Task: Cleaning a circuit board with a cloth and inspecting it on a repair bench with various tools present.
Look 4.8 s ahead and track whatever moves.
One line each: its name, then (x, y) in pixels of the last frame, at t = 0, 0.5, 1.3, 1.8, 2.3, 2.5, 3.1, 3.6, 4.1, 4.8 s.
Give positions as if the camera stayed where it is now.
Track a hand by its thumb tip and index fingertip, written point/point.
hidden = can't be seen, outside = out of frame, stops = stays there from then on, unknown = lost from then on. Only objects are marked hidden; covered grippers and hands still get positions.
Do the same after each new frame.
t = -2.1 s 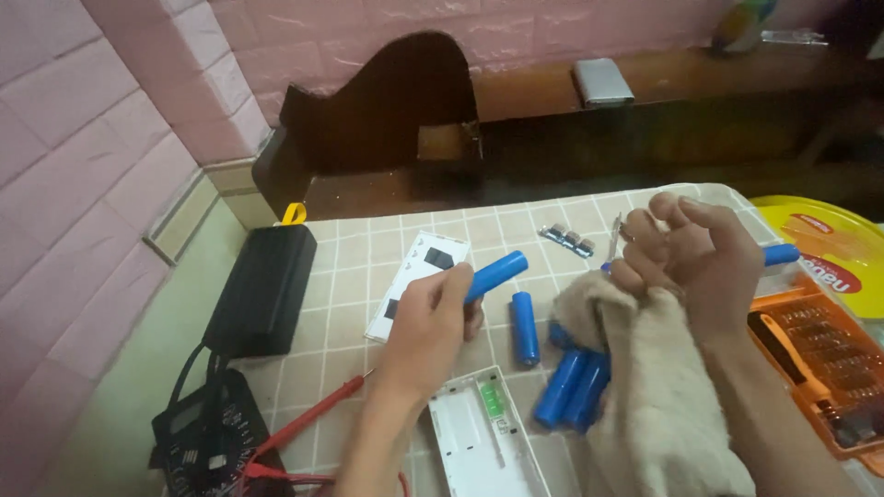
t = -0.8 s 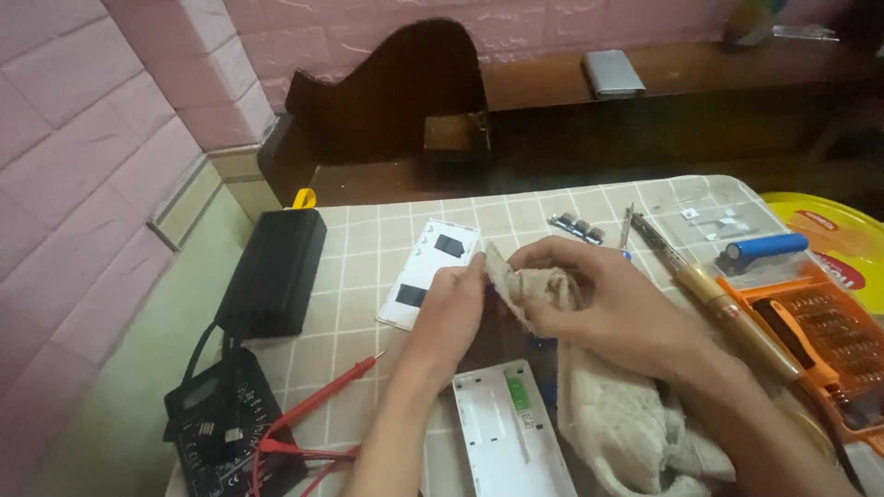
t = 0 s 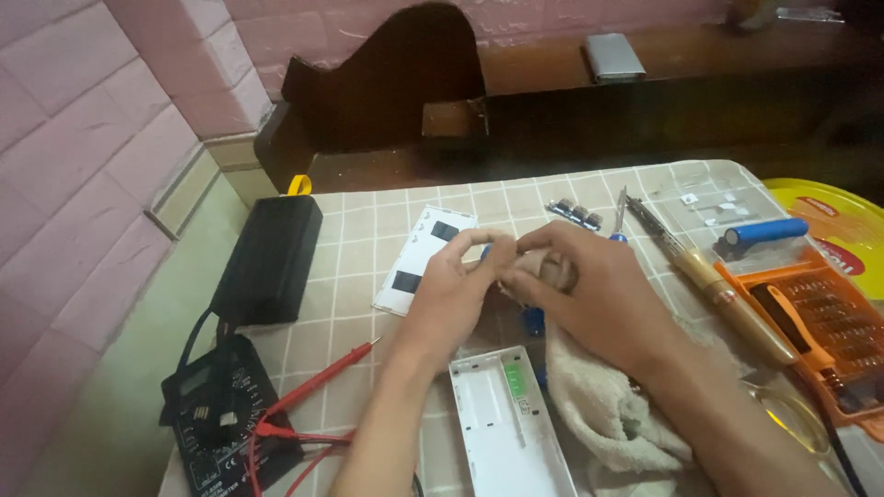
beige cloth: (605, 381) (606, 379) (614, 377) (617, 381) (614, 368) stops
left hand: (515, 237)/(518, 247) (485, 242)/(519, 267) (485, 222)/(516, 267) (504, 231)/(510, 282) (492, 231)/(505, 293) (497, 234)/(509, 282) (505, 237)/(504, 290) (505, 233)/(515, 284) (505, 235)/(514, 296) (494, 232)/(512, 297)
right hand: (511, 280)/(519, 256) (528, 271)/(514, 243) (520, 258)/(500, 231) (522, 269)/(506, 259) (534, 245)/(515, 228) (530, 248)/(515, 232) (539, 233)/(520, 227) (538, 240)/(531, 250) (537, 241)/(535, 261) (536, 245)/(534, 259)

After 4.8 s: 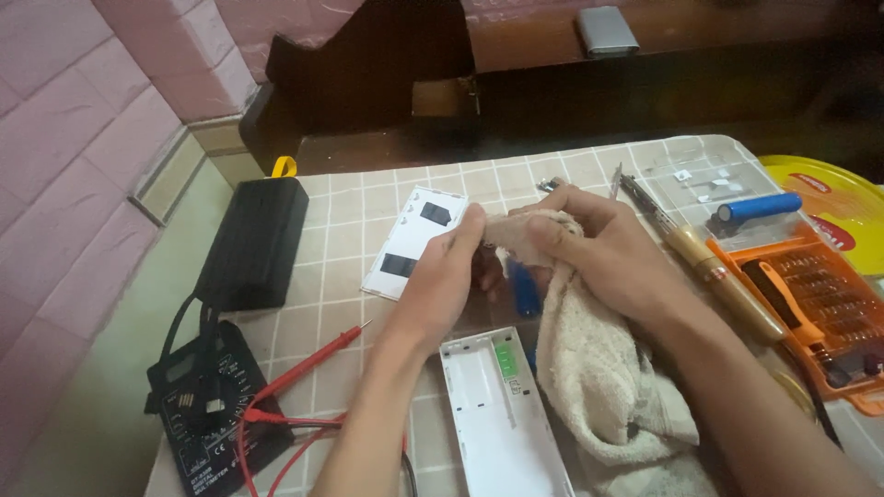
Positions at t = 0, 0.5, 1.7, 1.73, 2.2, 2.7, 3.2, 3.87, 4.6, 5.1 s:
right hand: (524, 222)/(522, 237) (519, 226)/(511, 218) (518, 228)/(511, 223) (516, 231)/(511, 224) (526, 227)/(518, 222) (522, 232)/(507, 221) (516, 229)/(508, 217) (515, 225)/(510, 208) (509, 237)/(500, 217) (531, 219)/(510, 201)

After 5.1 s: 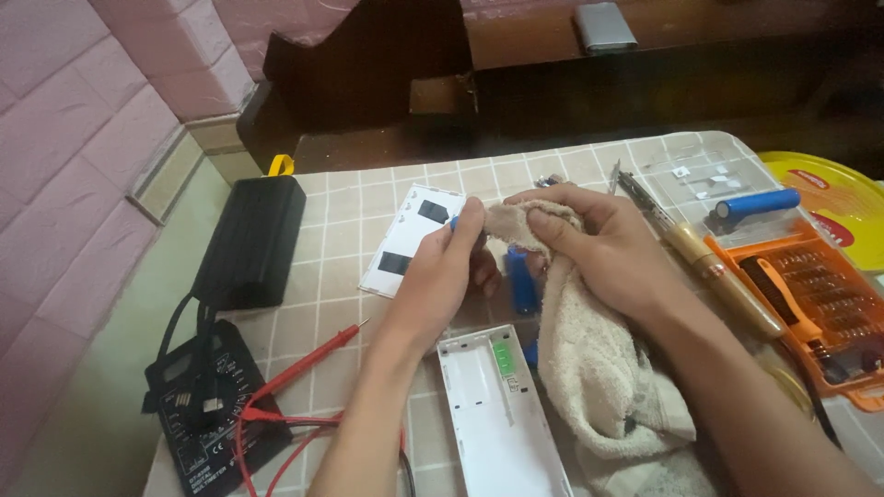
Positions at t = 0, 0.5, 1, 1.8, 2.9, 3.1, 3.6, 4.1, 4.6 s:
left hand: (481, 202)/(503, 265) (465, 199)/(501, 277) (487, 204)/(501, 271) (475, 200)/(503, 279) (497, 205)/(510, 241) (495, 202)/(512, 246) (477, 197)/(511, 268) (479, 208)/(510, 260) (491, 228)/(494, 217)
right hand: (529, 215)/(508, 198) (510, 221)/(503, 200) (527, 208)/(506, 198) (505, 236)/(507, 219) (501, 244)/(490, 221) (511, 231)/(496, 212) (506, 221)/(482, 208) (505, 241)/(498, 208) (498, 249)/(506, 227)

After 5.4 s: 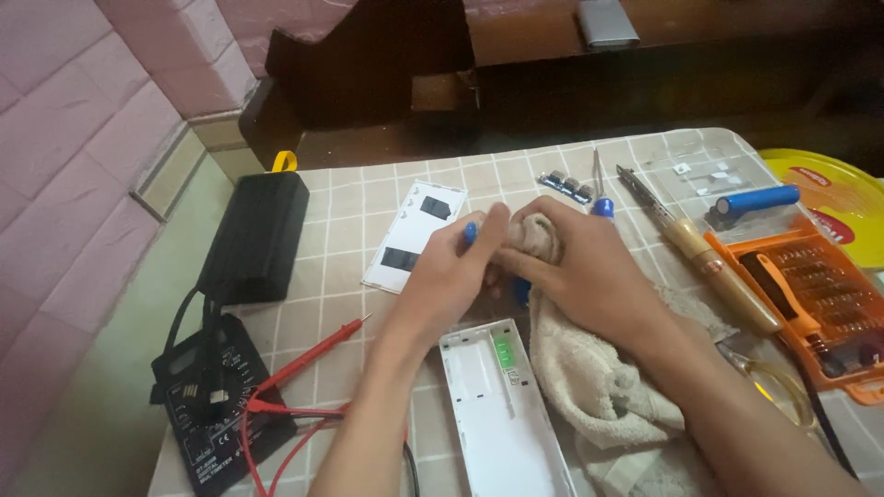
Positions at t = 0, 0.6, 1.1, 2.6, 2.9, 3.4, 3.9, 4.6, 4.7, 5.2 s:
left hand: (512, 208)/(517, 259) (483, 200)/(509, 264) (483, 192)/(502, 262) (477, 198)/(509, 264) (500, 208)/(510, 263) (517, 210)/(510, 264) (520, 213)/(513, 254) (505, 204)/(510, 254) (510, 205)/(507, 255) (514, 206)/(505, 244)
right hand: (496, 255)/(507, 231) (496, 235)/(509, 224) (502, 246)/(523, 247) (496, 227)/(505, 247) (497, 234)/(511, 248) (506, 246)/(512, 245) (503, 243)/(510, 229) (517, 225)/(508, 246) (513, 223)/(513, 253) (497, 242)/(517, 265)

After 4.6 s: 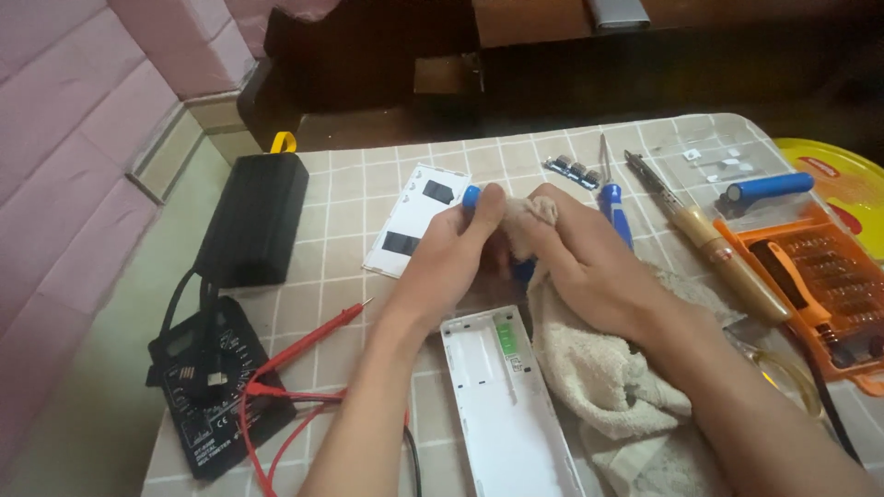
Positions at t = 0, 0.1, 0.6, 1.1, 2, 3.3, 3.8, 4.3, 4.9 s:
left hand: (512, 185)/(514, 239) (517, 186)/(511, 239) (521, 188)/(510, 229) (529, 196)/(514, 231) (510, 184)/(487, 190) (471, 188)/(486, 234) (467, 188)/(485, 220) (475, 191)/(485, 217) (459, 171)/(497, 251)
right hand: (522, 208)/(513, 231) (519, 206)/(517, 237) (502, 225)/(521, 249) (512, 224)/(520, 255) (500, 222)/(520, 251) (503, 236)/(519, 206) (502, 235)/(511, 219) (508, 232)/(515, 214) (506, 234)/(514, 223)

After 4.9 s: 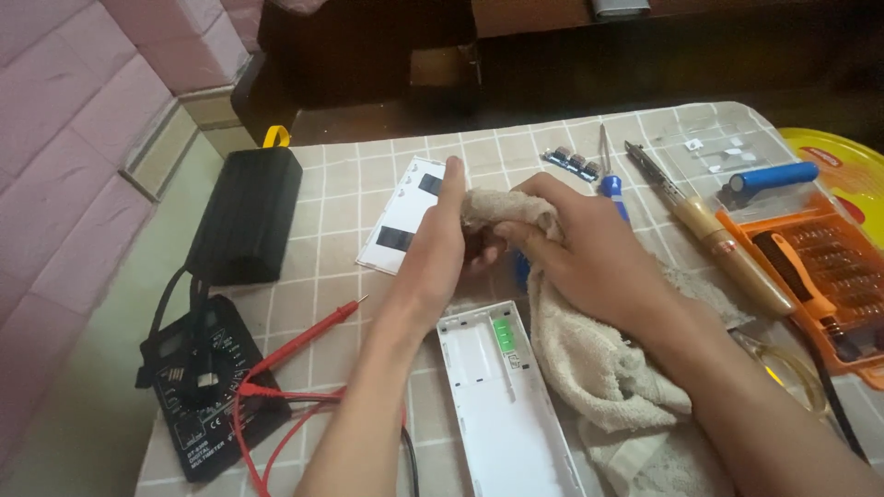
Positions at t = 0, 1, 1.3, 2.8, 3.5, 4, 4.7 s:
left hand: (454, 164)/(494, 246) (482, 181)/(481, 224) (490, 177)/(463, 242) (516, 193)/(503, 224) (512, 199)/(520, 208) (508, 202)/(518, 204) (509, 195)/(505, 205)
right hand: (503, 229)/(511, 217) (504, 226)/(508, 216) (502, 226)/(510, 224) (503, 231)/(500, 204) (506, 228)/(529, 223) (511, 223)/(523, 221) (504, 226)/(521, 212)

